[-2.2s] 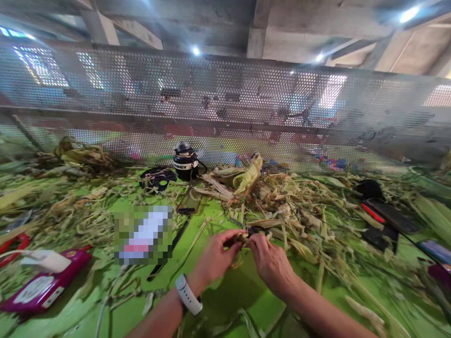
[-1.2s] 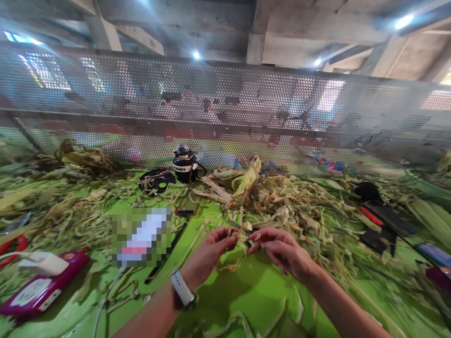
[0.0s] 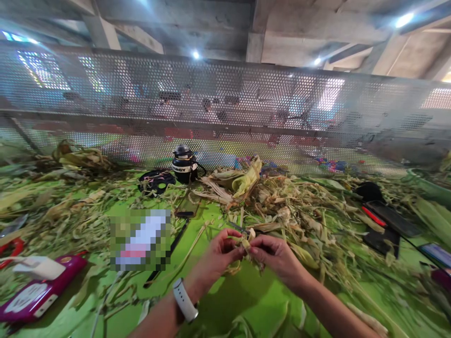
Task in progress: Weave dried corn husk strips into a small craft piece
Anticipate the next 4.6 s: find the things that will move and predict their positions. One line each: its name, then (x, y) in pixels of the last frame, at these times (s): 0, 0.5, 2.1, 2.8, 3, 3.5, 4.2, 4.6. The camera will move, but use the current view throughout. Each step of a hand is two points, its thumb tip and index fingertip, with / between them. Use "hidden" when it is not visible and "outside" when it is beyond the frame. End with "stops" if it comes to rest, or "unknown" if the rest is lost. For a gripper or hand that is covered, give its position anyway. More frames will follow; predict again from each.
small woven corn husk piece: (246, 243) (245, 245) (244, 256) (245, 256) (246, 256) (249, 257) (255, 266) (256, 274)
left hand: (248, 249)/(242, 239) (248, 250)/(240, 240) (235, 261)/(245, 230) (237, 259)/(244, 226) (236, 258)/(245, 229) (241, 262)/(250, 232) (260, 280)/(265, 280) (260, 273)/(261, 293)
right hand: (249, 251)/(246, 254) (247, 250)/(250, 248) (244, 257)/(246, 242) (246, 255)/(245, 242) (244, 256)/(246, 248) (248, 250)/(250, 251) stops

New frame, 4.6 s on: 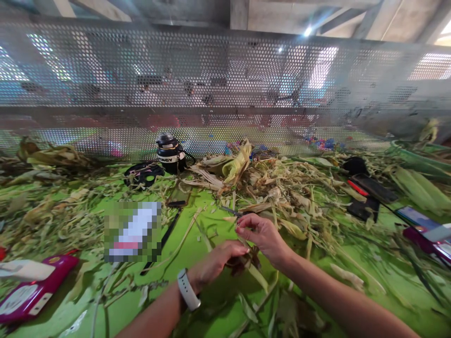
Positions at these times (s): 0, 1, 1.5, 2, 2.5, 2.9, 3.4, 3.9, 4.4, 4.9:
small woven corn husk piece: (248, 251) (237, 230) (235, 225) (233, 237) (237, 240) (244, 245) (239, 229) (235, 218) (235, 220) (234, 224)
left hand: (251, 249)/(253, 266) (239, 227)/(235, 245) (240, 226)/(235, 239) (252, 254)/(247, 259) (255, 257)/(256, 264) (256, 256)/(261, 266) (238, 223)/(243, 234) (236, 224)/(243, 219) (238, 225)/(242, 216) (235, 224)/(238, 214)
right hand: (237, 230)/(241, 233) (252, 211)/(254, 215) (250, 217)/(252, 229) (240, 241)/(231, 230) (237, 246)/(241, 246) (236, 235)/(240, 239) (257, 207)/(258, 212) (237, 228)/(235, 240) (237, 231)/(237, 240) (242, 229)/(238, 248)

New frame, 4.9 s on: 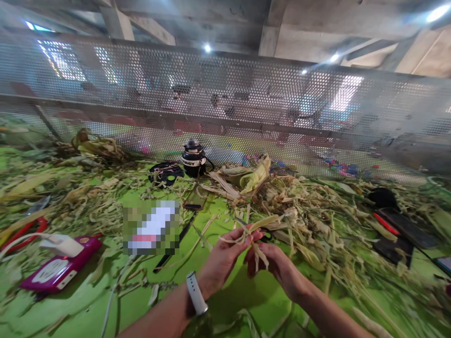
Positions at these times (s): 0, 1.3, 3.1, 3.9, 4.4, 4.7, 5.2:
small woven corn husk piece: (251, 239) (255, 249) (251, 262) (257, 261) (250, 252) (250, 250) (253, 247)
left hand: (253, 239)/(255, 229) (263, 258)/(257, 264) (269, 284)/(263, 288) (271, 282)/(269, 286) (262, 254)/(257, 269) (260, 251)/(255, 266) (255, 245)/(260, 255)
right hand: (258, 246)/(252, 265) (262, 235)/(261, 230) (250, 270)/(244, 268) (258, 242)/(251, 246) (258, 241)/(265, 257) (260, 237)/(272, 252) (277, 216)/(279, 233)

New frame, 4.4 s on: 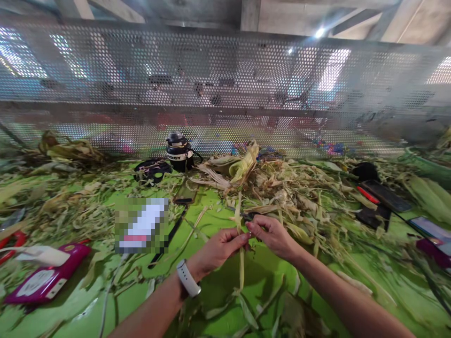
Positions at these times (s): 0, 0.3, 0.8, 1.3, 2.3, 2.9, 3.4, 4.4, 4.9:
small woven corn husk piece: (242, 237) (241, 234) (244, 232) (246, 232) (241, 231) (246, 228) (245, 223) (243, 224) (245, 229)
left hand: (252, 237)/(250, 251) (250, 235)/(247, 249) (246, 229)/(252, 238) (249, 232)/(249, 244) (243, 230)/(239, 215) (240, 225)/(236, 211) unknown
right hand: (248, 225)/(257, 239) (250, 221)/(263, 234) (266, 200)/(270, 215) (253, 218)/(249, 215) (245, 230)/(244, 235) (245, 237)/(243, 237) (252, 223)/(245, 227) (248, 224)/(244, 226) (249, 220)/(249, 229)

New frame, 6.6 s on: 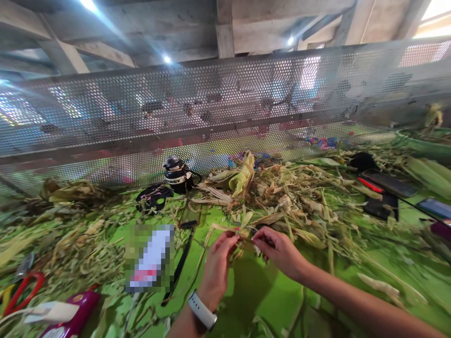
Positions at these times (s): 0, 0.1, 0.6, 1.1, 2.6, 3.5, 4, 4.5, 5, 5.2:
small woven corn husk piece: (240, 234) (241, 235) (251, 241) (243, 234) (252, 238) (246, 241) (248, 239) (243, 235) (248, 238) (247, 239)
left hand: (239, 237)/(240, 234) (241, 236)/(240, 235) (254, 247)/(251, 242) (242, 237)/(239, 235) (248, 241)/(243, 232) (247, 237)/(249, 247) (250, 241)/(250, 251) (245, 239)/(246, 242) (250, 240)/(252, 245) (247, 240)/(244, 242)
right hand: (253, 241)/(255, 247) (253, 242)/(255, 247) (256, 236)/(258, 239) (253, 244)/(249, 247) (258, 237)/(257, 245) (251, 244)/(252, 249) (254, 240)/(257, 244) (254, 238)/(255, 239) (250, 249)/(252, 259) (249, 250)/(254, 262)

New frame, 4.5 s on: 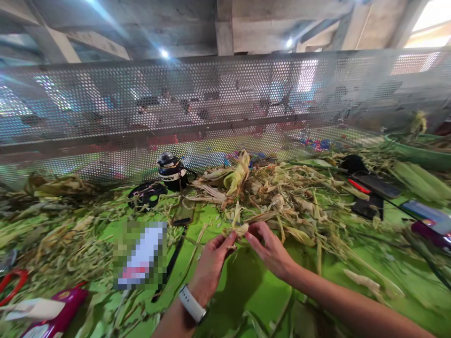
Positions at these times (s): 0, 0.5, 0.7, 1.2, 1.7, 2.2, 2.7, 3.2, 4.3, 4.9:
small woven corn husk piece: (236, 232) (240, 235) (239, 236) (238, 237) (239, 236) (239, 239) (240, 241) (241, 243) (239, 244) (243, 242)
left hand: (238, 235)/(239, 239) (242, 237)/(244, 242) (239, 236)/(236, 239) (240, 237)/(229, 221) (244, 241)/(246, 236) (245, 249)/(245, 236) (246, 249)/(246, 238) (239, 254)/(246, 238) (241, 238)/(239, 243) (246, 240)/(247, 240)
right hand: (246, 235)/(247, 236) (242, 245)/(243, 255) (241, 246)/(246, 258) (248, 250)/(242, 247) (247, 238)/(250, 246) (248, 238)/(252, 248) (245, 241)/(250, 253) (247, 237)/(253, 247) (251, 251)/(240, 251) (244, 244)/(249, 243)

